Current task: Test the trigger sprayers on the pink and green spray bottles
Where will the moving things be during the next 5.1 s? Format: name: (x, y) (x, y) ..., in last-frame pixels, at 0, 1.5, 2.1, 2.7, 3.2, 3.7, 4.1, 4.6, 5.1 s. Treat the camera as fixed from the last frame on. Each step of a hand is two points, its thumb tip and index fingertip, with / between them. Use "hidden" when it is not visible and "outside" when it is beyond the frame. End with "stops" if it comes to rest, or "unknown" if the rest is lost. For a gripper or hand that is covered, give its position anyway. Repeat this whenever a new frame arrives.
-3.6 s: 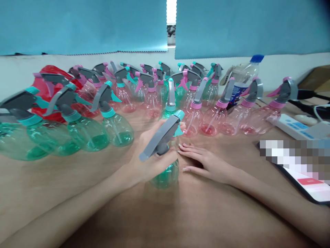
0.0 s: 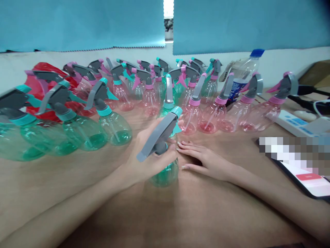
green spray bottle with grey and teal trigger: (162, 153) (165, 152) (144, 150) (138, 121) (141, 117) (139, 116) (137, 113) stops
green spray bottle with grey and teal trigger: (168, 106) (168, 106) (168, 106) (168, 106) (168, 106) (168, 106) (168, 106) (168, 113) (170, 123)
left hand: (173, 146)/(179, 127) (175, 142)/(177, 125) (157, 153)/(142, 111) (109, 161)/(113, 155) (120, 126)/(101, 118) (118, 130)/(102, 120) (109, 142)/(104, 132) (154, 142)/(153, 140) (166, 133)/(159, 125)
right hand: (184, 169)/(176, 149) (182, 173)/(176, 150) (142, 173)/(146, 140) (133, 136)/(143, 113) (137, 130)/(145, 114) (136, 130)/(144, 111) (165, 125)/(166, 117) (164, 118)/(172, 102) (163, 133)/(172, 115)

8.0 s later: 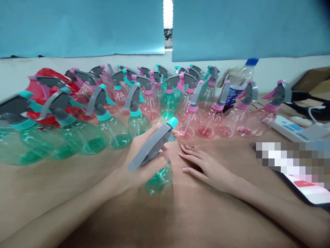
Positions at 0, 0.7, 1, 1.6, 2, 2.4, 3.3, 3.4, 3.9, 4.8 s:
left hand: (168, 154)/(177, 138) (169, 153)/(177, 135) (169, 153)/(177, 136) (166, 154)/(172, 143) (166, 152)/(168, 148) (166, 154)/(174, 146) (169, 151)/(176, 143) (169, 151)/(175, 143) (167, 152)/(173, 144) (166, 154)/(175, 140)

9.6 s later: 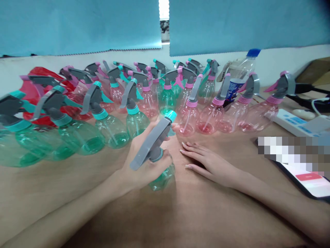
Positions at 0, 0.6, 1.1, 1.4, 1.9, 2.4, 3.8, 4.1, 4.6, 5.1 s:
green spray bottle with grey and teal trigger: (157, 156) (158, 155) (158, 155) (158, 155) (157, 158) (156, 159) (164, 160) (166, 133) (165, 121) (163, 116)
left hand: (169, 153)/(175, 129) (170, 150)/(172, 129) (169, 150)/(174, 125) (172, 150)/(177, 127) (171, 151)/(177, 137) (167, 155)/(172, 147) (181, 164)/(171, 117) (144, 162)/(145, 155) (144, 166)/(146, 162) (144, 165)/(146, 162)
right hand: (187, 168)/(179, 152) (187, 168)/(180, 152) (187, 168)/(180, 152) (188, 168)/(180, 152) (187, 168)/(180, 152) (187, 167)/(180, 152) (163, 183)/(169, 145) (166, 148)/(168, 128) (166, 131)/(168, 111) (164, 128)/(169, 109)

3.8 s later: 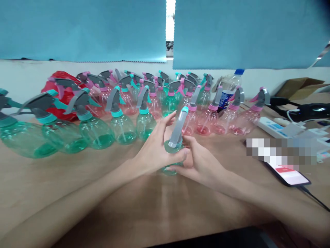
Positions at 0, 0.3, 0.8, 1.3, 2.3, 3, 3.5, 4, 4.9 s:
green spray bottle with grey and teal trigger: (173, 147) (172, 130) (170, 121) (168, 117) (171, 112) stops
pink spray bottle with grey and pink trigger: (191, 114) (191, 114) (191, 114) (191, 114) (190, 113) (198, 136) (183, 139) (182, 140) (180, 140)
left hand: (186, 151)/(179, 115) (152, 154)/(153, 148) (151, 159)/(153, 155) (151, 158)/(153, 156) (185, 143)/(188, 141) (210, 130)/(201, 112) (195, 134)/(195, 125) unknown
right hand: (170, 168)/(175, 139) (171, 143)/(173, 126) (170, 130)/(172, 113) (169, 128)/(173, 112) (184, 117)/(190, 109) (189, 150)/(195, 135) (174, 168)/(180, 136) (194, 157)/(189, 143) (193, 159)/(187, 142)

